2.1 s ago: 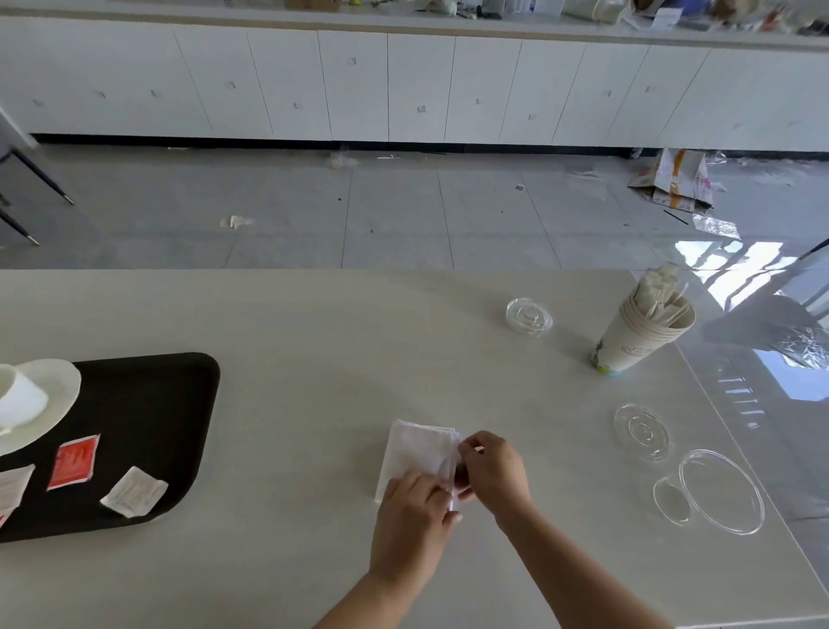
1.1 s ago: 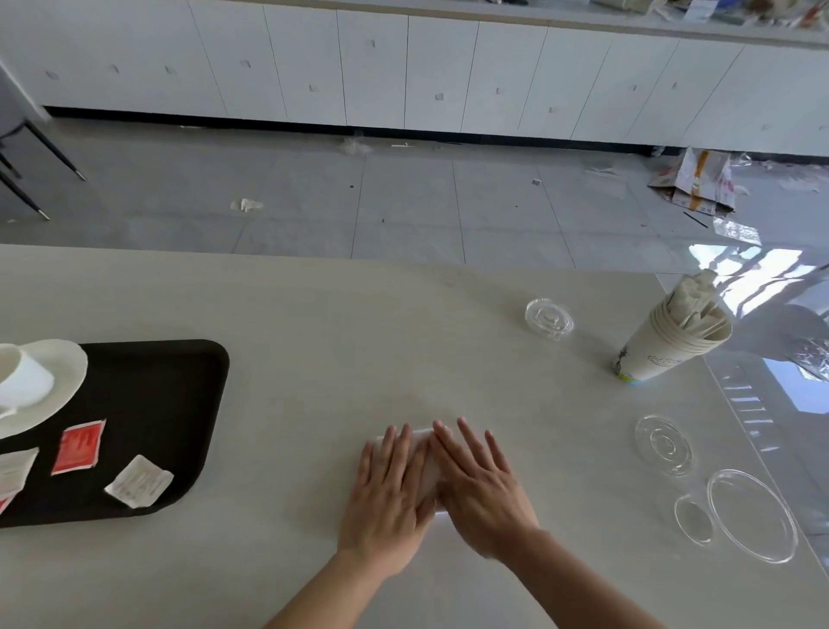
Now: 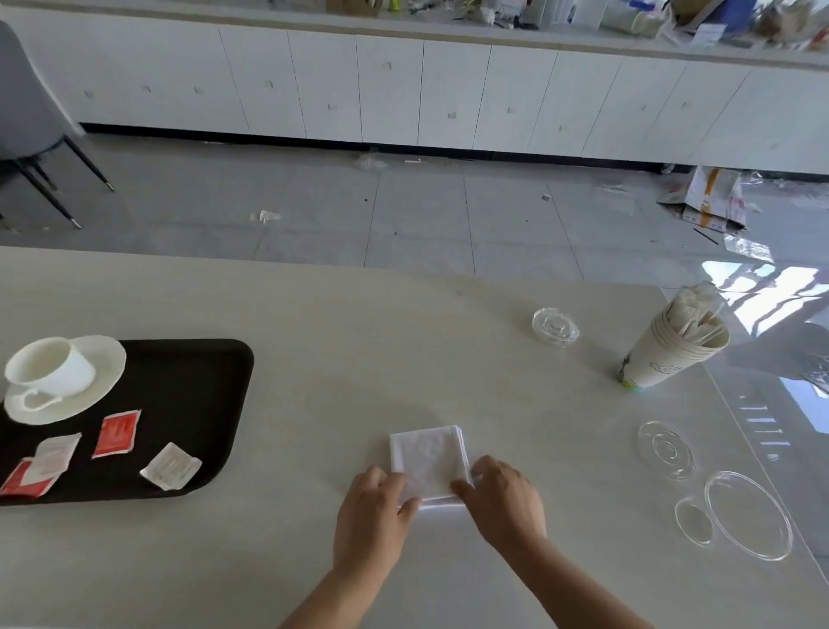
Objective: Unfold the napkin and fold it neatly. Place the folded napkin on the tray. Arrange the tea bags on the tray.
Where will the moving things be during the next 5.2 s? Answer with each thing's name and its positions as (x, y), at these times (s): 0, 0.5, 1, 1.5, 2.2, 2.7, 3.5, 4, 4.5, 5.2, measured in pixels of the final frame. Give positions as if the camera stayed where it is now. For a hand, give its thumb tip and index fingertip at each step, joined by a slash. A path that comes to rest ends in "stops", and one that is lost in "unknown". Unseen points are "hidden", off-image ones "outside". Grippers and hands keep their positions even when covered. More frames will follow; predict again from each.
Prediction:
white cloth napkin: (430, 467) (430, 468) (410, 458) (306, 437) (183, 390) (191, 375) (200, 375) stops
white and brown tea bag packet: (52, 458) (52, 458) (52, 458) (52, 458) (52, 458) (52, 458) (52, 458) (52, 458) (49, 453) (107, 451)
left hand: (417, 523)/(406, 506) (402, 524)/(405, 518) (375, 494)/(385, 479) (271, 485)/(280, 463) (143, 425)/(150, 408) (155, 399)/(163, 390) (157, 417)/(158, 415) (100, 443)/(111, 422) (60, 490)/(42, 462) (141, 484)/(148, 471)
right hand: (457, 477)/(473, 477) (460, 486)/(472, 492) (436, 477)/(447, 484) (332, 453)/(345, 454) (198, 409)/(205, 410) (209, 388)/(217, 385) (203, 401)/(213, 391) (194, 409)/(201, 395) (109, 445)/(131, 421) (200, 443)/(186, 446)

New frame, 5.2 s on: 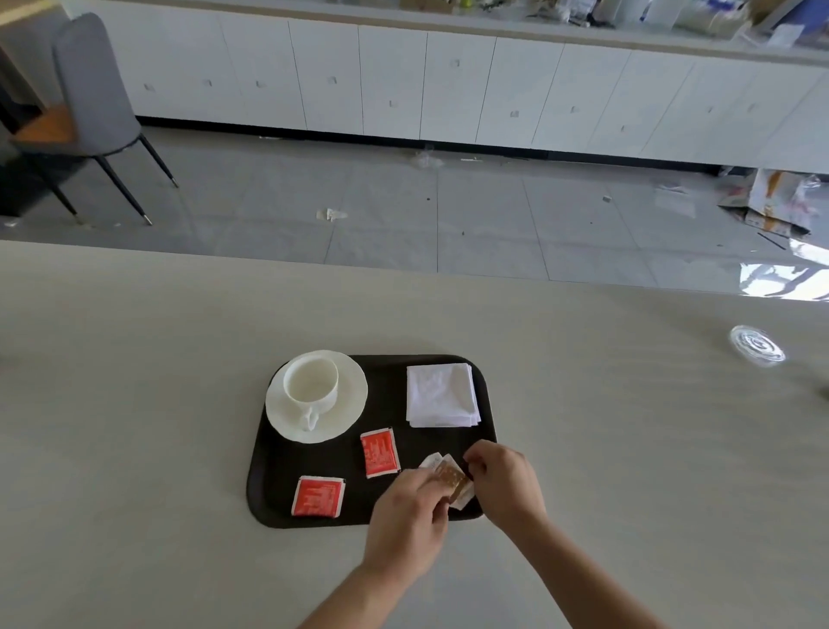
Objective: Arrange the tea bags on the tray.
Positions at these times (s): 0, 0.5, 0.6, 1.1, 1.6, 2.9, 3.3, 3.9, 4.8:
red tea bag packet: (380, 453) (376, 453) (375, 454) (398, 461) (363, 471) (364, 475) (367, 475) (377, 486) (380, 492)
red tea bag packet: (317, 497) (325, 493) (326, 493) (322, 496) (324, 495) (365, 470) (368, 471) (380, 481) (390, 477)
left hand: (448, 508)/(453, 496) (339, 505)/(318, 475) (339, 495)/(316, 461) (334, 489)/(311, 470) (328, 511)/(314, 488) (336, 474)/(332, 447) (344, 468)/(342, 445) (355, 475)/(357, 453) (353, 485)/(351, 458)
right hand: (481, 466)/(467, 468) (385, 458)/(378, 415) (386, 465)/(376, 416) (395, 447)/(403, 448) (386, 467)/(383, 471) (372, 464)/(385, 463) (373, 464)/(365, 444) (371, 467)/(378, 452) (380, 463)/(383, 445)

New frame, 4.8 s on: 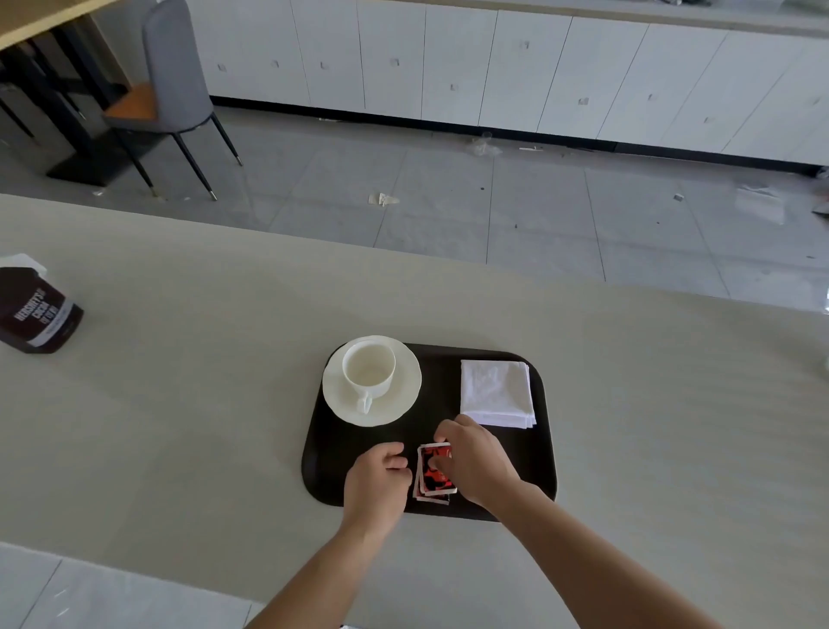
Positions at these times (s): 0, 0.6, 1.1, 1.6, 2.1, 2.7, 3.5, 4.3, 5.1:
white and brown tea bag packet: (511, 482) (511, 482) (511, 482) (491, 480) (490, 482) (473, 482) stops
white and brown tea bag packet: hidden hidden hidden hidden hidden (505, 482) (476, 478) (486, 487) (475, 481)
left hand: (402, 472)/(401, 445) (412, 478)/(420, 458) (421, 490)/(431, 477) (432, 488)/(429, 465) (443, 496)/(446, 478) stops
right hand: (430, 453)/(433, 436) (435, 459)/(437, 446) (433, 463)/(435, 442) (488, 445)/(490, 439) (508, 472)/(504, 463) (510, 477)/(517, 478) (482, 462)/(496, 463) (490, 459)/(470, 471) (494, 472)/(482, 445)

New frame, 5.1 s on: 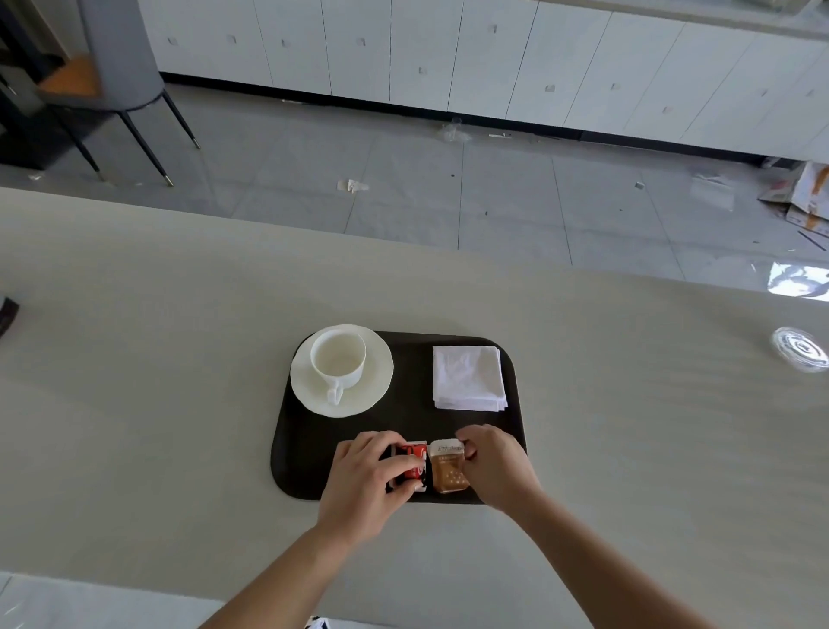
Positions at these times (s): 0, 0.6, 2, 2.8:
right hand: (468, 455)/(455, 430) (470, 448)/(450, 440) (448, 465)/(444, 434) (448, 457)/(444, 429)

